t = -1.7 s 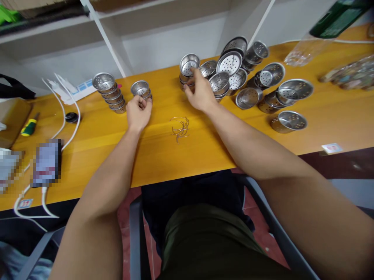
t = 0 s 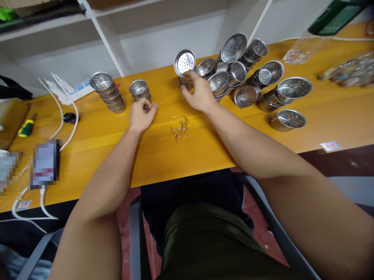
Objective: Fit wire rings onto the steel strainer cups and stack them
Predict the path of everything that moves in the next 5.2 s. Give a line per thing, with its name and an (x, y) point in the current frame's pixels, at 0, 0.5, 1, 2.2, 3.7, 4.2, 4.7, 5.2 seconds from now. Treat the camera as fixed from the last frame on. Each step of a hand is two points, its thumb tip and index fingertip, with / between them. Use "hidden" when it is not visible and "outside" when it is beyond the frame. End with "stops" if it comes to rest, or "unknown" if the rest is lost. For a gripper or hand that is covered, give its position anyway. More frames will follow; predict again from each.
steel strainer cup: hidden (173, 64) (162, 108) (162, 111) (137, 83) stops
left hand: (155, 105)/(148, 111) (164, 104)/(152, 99) (176, 123)/(162, 100) (174, 124)/(162, 102) (150, 85)/(134, 77) (152, 85)/(139, 77) (152, 87)/(137, 78) (165, 102)/(149, 73)

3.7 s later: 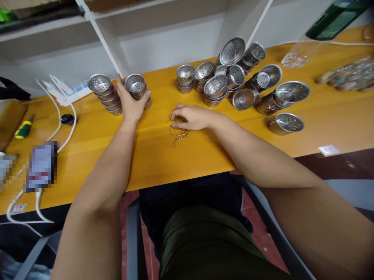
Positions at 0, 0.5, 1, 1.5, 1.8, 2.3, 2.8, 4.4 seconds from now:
steel strainer cup: (185, 74) (185, 74) (185, 74) (183, 75) (169, 74) (165, 105) (168, 103) (132, 80)
left hand: (149, 87)/(134, 79) (151, 87)/(138, 79) (151, 89)/(136, 80) (164, 104)/(148, 75) (171, 108)/(156, 77) (176, 118)/(166, 95) (178, 118)/(169, 93) (142, 85)/(139, 78)
right hand: (173, 127)/(172, 123) (172, 127)/(171, 123) (171, 122)/(170, 117) (182, 82)/(178, 80) (167, 83)/(166, 85) (171, 117)/(171, 114) (166, 108)/(177, 108) (170, 126)/(169, 127)

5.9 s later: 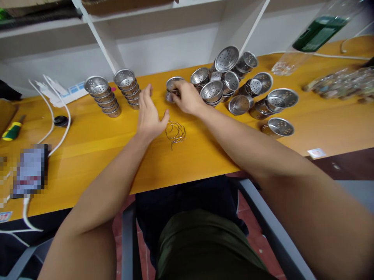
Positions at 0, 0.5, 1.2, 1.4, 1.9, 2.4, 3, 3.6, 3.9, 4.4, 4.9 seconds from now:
steel strainer cup: (174, 86) (162, 108) (168, 113) (166, 113) (160, 107) (162, 104) (162, 95) (161, 99) stops
steel strainer cup: (171, 96) (158, 116) (157, 117) (156, 117) (150, 112) (151, 111) (161, 114) (160, 112) (161, 114) (162, 112) (158, 109)
left hand: (171, 112)/(150, 84) (174, 125)/(165, 101) (171, 129)/(170, 113) (170, 127)/(168, 112) (164, 119)/(158, 103) (166, 119)/(156, 101) (171, 129)/(165, 106) (170, 127)/(163, 107) (171, 127)/(165, 108) (171, 125)/(164, 107) (169, 120)/(153, 100)
right hand: (169, 96)/(168, 95) (164, 122)/(164, 122) (172, 123)/(176, 118) (168, 120)/(173, 115) (177, 112)/(178, 109) (166, 121)/(168, 107) (156, 103)/(161, 94) (168, 116)/(159, 117) (167, 122)/(169, 123) (160, 118)/(169, 114) (170, 119)/(177, 117)

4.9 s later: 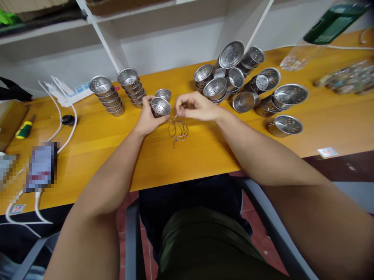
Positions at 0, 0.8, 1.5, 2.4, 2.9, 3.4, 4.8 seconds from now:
steel strainer cup: (160, 107) (161, 97) (161, 91) stops
steel strainer cup: (203, 74) (203, 74) (203, 74) (195, 63) (189, 55) (167, 108) (169, 104)
left hand: (171, 118)/(156, 99) (168, 113)/(160, 97) (168, 117)/(157, 96) (165, 111)/(156, 101) (169, 111)/(159, 96) (178, 121)/(168, 100) (174, 115)/(162, 94)
right hand: (172, 117)/(179, 115) (155, 101)/(152, 88) (160, 101)/(161, 92) unknown

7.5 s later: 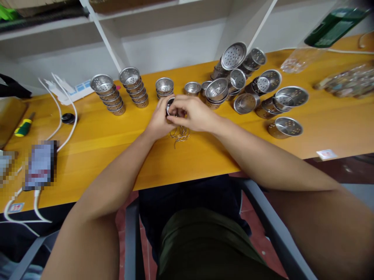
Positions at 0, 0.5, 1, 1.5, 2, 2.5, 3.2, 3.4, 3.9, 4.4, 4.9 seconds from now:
steel strainer cup: (171, 108) (170, 109) (171, 108) (161, 103) (173, 100) (165, 79) stops
steel strainer cup: (192, 89) (192, 89) (192, 89) (192, 89) (192, 89) (192, 89) (188, 92) (187, 93) (171, 110) stops
left hand: (182, 120)/(174, 96) (175, 121)/(173, 101) (179, 119)/(173, 101) (172, 110)/(153, 92) (179, 116)/(166, 92) (172, 114)/(162, 96) (169, 114)/(168, 105) (169, 113)/(168, 106) (177, 121)/(173, 99) (177, 120)/(169, 99) (177, 118)/(172, 100)
right hand: (169, 118)/(171, 117) (171, 118)/(177, 119) (166, 112)/(177, 112) (177, 127)/(178, 125) (165, 112)/(166, 88) (164, 89)/(163, 80) unknown

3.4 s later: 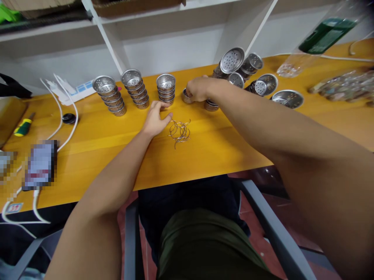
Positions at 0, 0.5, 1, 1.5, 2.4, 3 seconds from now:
steel strainer cup: (187, 96) (171, 112) (168, 109) (171, 109) (161, 104) (178, 74)
left hand: (169, 115)/(168, 108) (177, 123)/(173, 101) (177, 121)/(169, 101) (177, 119)/(172, 102) (172, 109)/(155, 94) (176, 116)/(163, 94)
right hand: (174, 99)/(181, 98) (170, 122)/(172, 121) (175, 119)/(165, 117) (167, 116)/(178, 115) (171, 129)/(175, 124) (168, 88)/(171, 70)

